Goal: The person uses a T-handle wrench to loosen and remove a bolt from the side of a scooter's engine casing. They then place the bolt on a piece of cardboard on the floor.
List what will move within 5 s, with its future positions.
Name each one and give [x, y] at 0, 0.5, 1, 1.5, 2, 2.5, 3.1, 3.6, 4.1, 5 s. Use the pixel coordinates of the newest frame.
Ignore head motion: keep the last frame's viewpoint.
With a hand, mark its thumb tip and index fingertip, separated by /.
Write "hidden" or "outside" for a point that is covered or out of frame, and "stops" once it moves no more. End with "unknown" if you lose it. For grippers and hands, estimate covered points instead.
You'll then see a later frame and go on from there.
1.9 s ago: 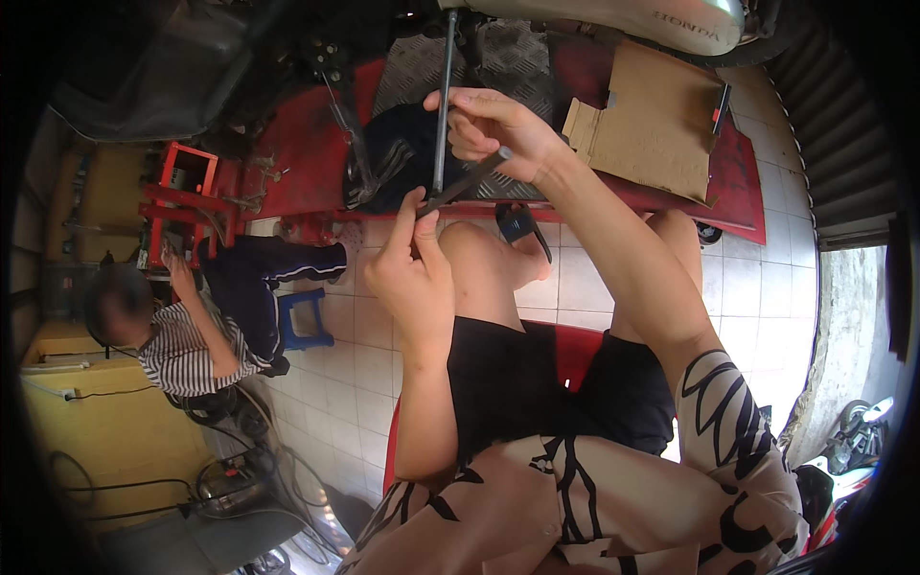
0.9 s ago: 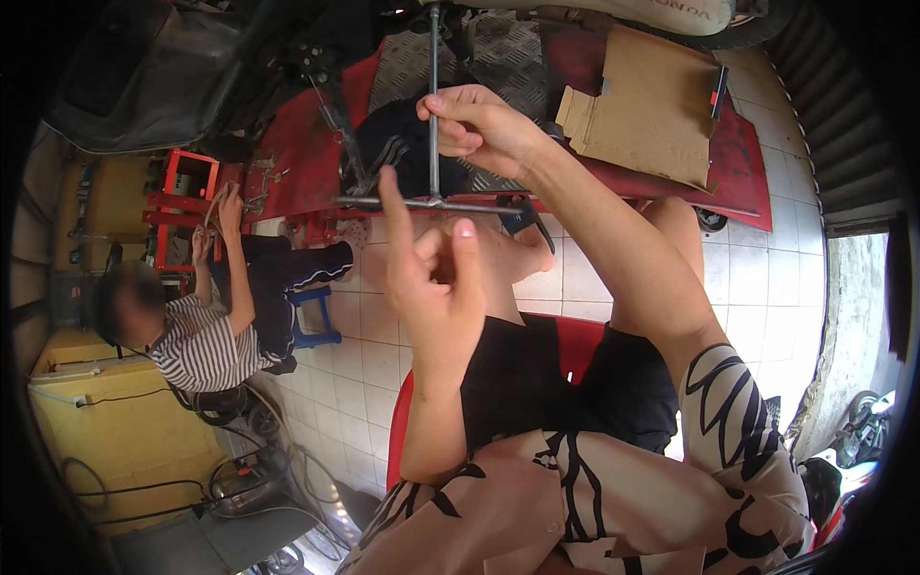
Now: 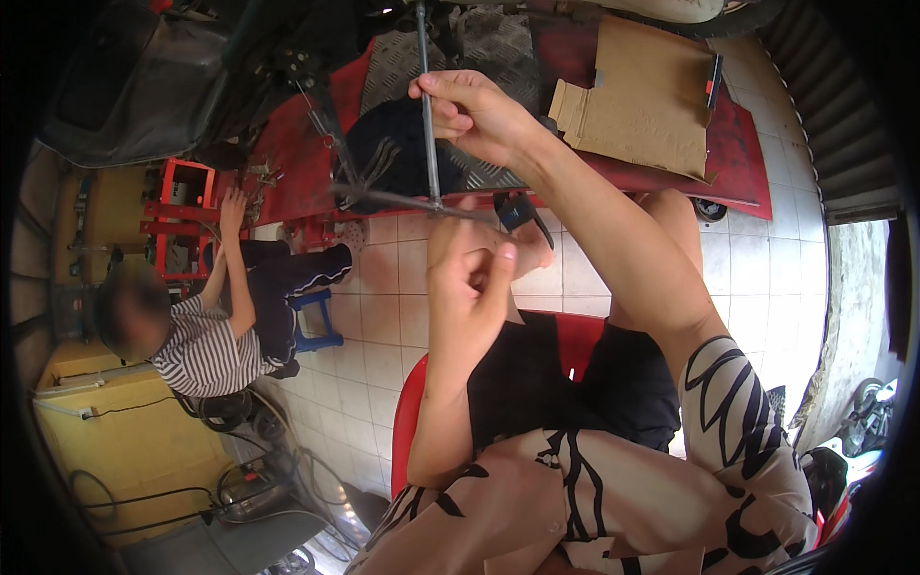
metal T-handle wrench: [427, 109] [430, 112] [416, 124] [418, 139] [432, 128] [425, 134] [444, 128] [437, 132] [528, 113] [586, 142]
left hand: [496, 250]/[448, 195] [522, 250]/[476, 186] [459, 219]/[482, 219] [502, 258]/[447, 196] [499, 294]/[463, 211] [508, 273]/[445, 197] [511, 265]/[464, 203] [501, 258]/[429, 185] [357, 154]/[378, 125] [570, 94]/[574, 89]
right hand: [424, 78]/[411, 96] [425, 77]/[411, 91] [410, 117]/[407, 143] [426, 101]/[427, 125] [451, 70]/[444, 95] [441, 78]/[438, 96] [443, 63]/[437, 82] [442, 54]/[431, 69] [498, 65]/[509, 92] [561, 84]/[586, 126]

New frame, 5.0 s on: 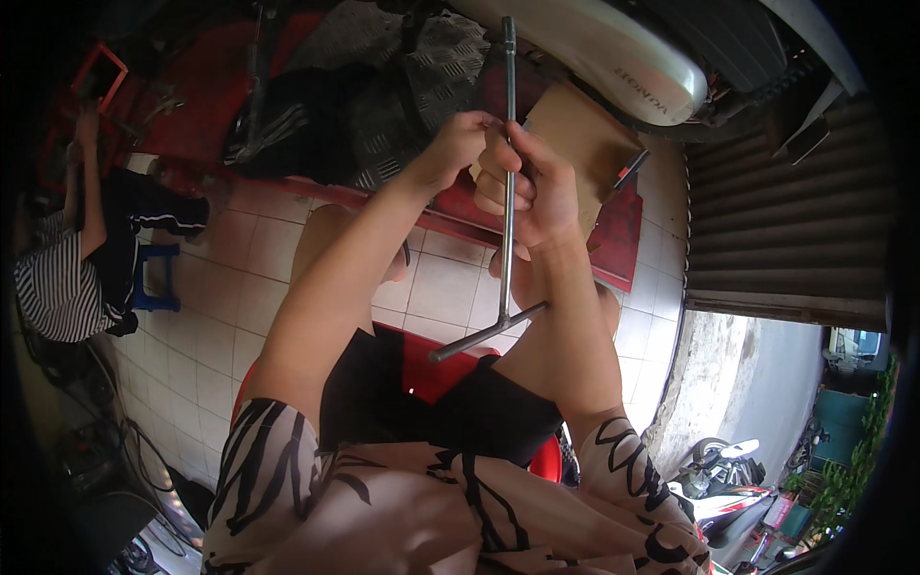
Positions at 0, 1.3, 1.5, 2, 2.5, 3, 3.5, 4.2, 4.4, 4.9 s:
metal T-handle wrench: [510, 180] [506, 150] [507, 149] [513, 151] [499, 134] [445, 139] [449, 141] [449, 129] [440, 124] [443, 122]
small steel bolt: [496, 126] [525, 176] stops
left hand: [499, 130]/[504, 127] [508, 276]/[493, 260] [509, 277]/[490, 262] [514, 283]/[494, 275] [513, 263]/[476, 256] [397, 211]/[467, 242] [359, 192]/[378, 191] [469, 303]/[467, 246] [425, 259]/[377, 189] [410, 253]/[386, 199]
right hand: [513, 121]/[518, 166] [518, 89]/[518, 132] [518, 90]/[520, 134] [521, 90]/[525, 136] [505, 68]/[513, 106] [479, 60]/[472, 95] [469, 120]/[456, 149] [468, 94]/[455, 109] [460, 89]/[449, 103] [461, 88]/[445, 95]

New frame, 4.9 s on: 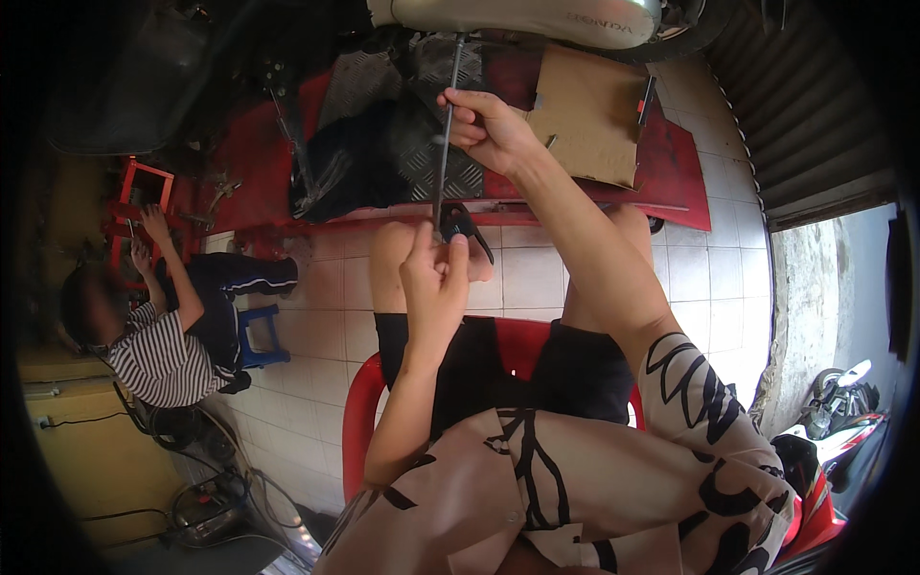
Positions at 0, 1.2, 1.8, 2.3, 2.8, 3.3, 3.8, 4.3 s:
metal T-handle wrench: [448, 122] [442, 126] [458, 114] [458, 110] [449, 114] [451, 115] [467, 116] [456, 117]
left hand: [460, 238]/[428, 201] [468, 227]/[450, 192] [485, 213]/[430, 163] [489, 243]/[438, 192] [519, 265]/[493, 211] [473, 249]/[417, 207] [517, 246]/[471, 173] [546, 291]/[539, 217]
right hand: [452, 90]/[442, 101] [431, 114]/[427, 132] [446, 89]/[444, 106] [442, 83]/[462, 102] [438, 84]/[457, 103] [433, 94]/[459, 109] [440, 91]/[466, 106] [451, 84]/[474, 99]

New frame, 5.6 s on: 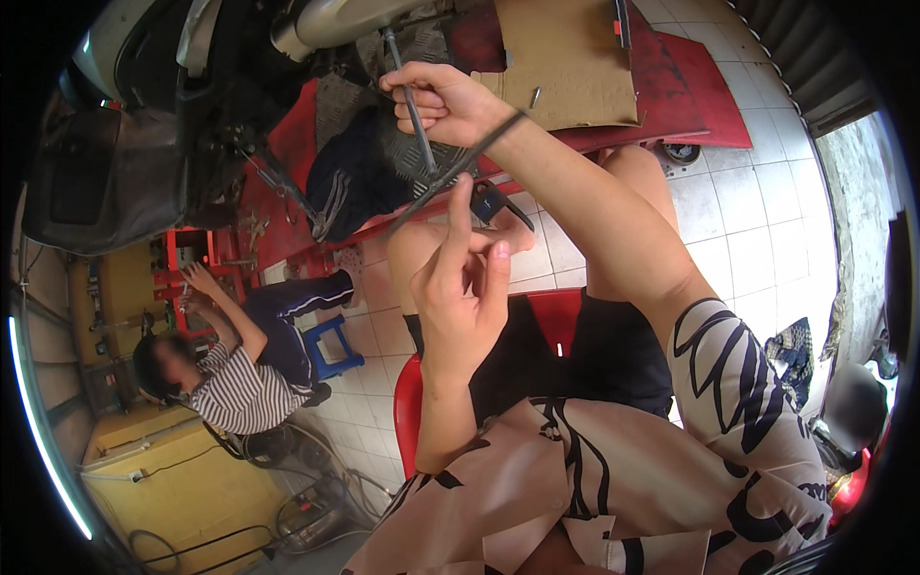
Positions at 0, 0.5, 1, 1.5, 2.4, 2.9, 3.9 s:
metal T-handle wrench: [411, 109] [400, 114] [392, 116] [471, 114] [510, 97] [498, 85] [462, 96]
left hand: [493, 245]/[457, 180] [516, 250]/[472, 186] [502, 232]/[433, 186] [352, 98]/[365, 90] [513, 98]/[521, 110] [539, 169]/[538, 174] [429, 151]/[484, 160]

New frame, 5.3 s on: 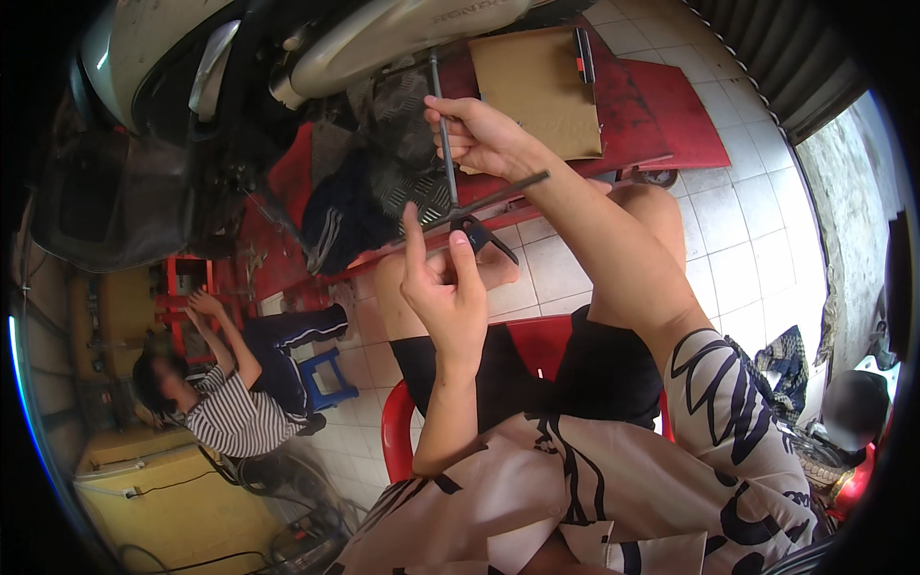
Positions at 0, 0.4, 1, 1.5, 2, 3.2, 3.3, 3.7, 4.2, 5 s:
metal T-handle wrench: [444, 132] [448, 131] [463, 125] [445, 135] [439, 138] [455, 141] stops
left hand: [468, 233]/[427, 202] [468, 224]/[426, 191] [535, 247]/[511, 211] [420, 211]/[409, 180] [460, 230]/[402, 192] [530, 259]/[505, 226] [538, 262]/[515, 213] [501, 265]/[452, 231] [460, 250]/[405, 217] [557, 281]/[509, 215]
right hand: [428, 100]/[437, 118] [432, 95]/[438, 112] [438, 79]/[443, 97] [424, 104]/[439, 129] [426, 115]/[434, 128] [440, 94]/[440, 118] [444, 87]/[443, 109] [439, 93]/[439, 110] [438, 102]/[441, 110] [441, 102]/[442, 110]

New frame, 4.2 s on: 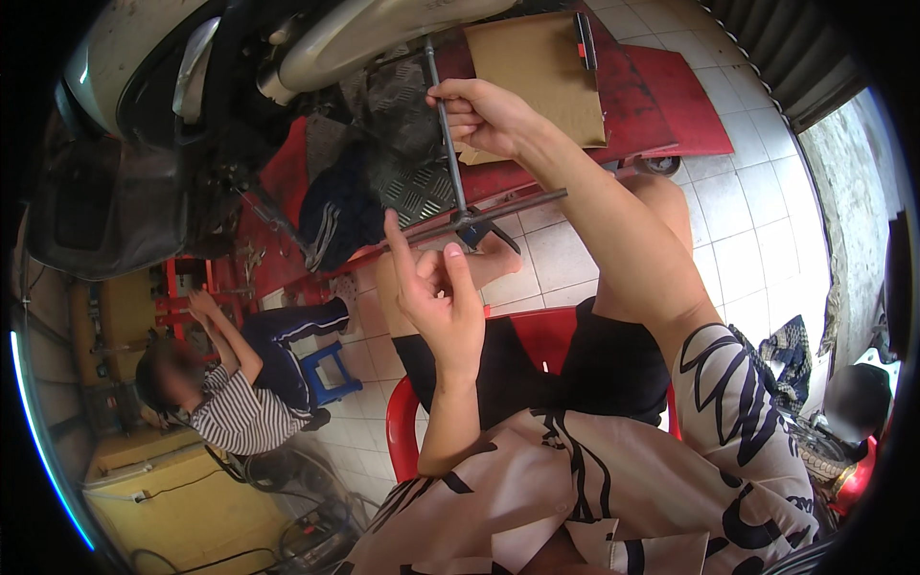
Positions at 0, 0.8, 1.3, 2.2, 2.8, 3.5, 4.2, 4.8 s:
metal T-handle wrench: [446, 129] [448, 132] [455, 130] [562, 112] [567, 96] [548, 92] [542, 83] [588, 95]
left hand: [459, 247]/[401, 214] [560, 276]/[509, 209] [507, 264]/[448, 214] [399, 53]/[409, 43] [497, 140]/[506, 136] [598, 194]/[597, 197] [600, 170]/[577, 174] [663, 174]/[635, 190]
right hand: [431, 93]/[435, 101] [435, 93]/[436, 101] [439, 83]/[438, 93] [534, 68]/[544, 93] [548, 56]/[554, 74] [530, 49]/[527, 72] [528, 33]/[518, 48] [544, 33]/[544, 61]

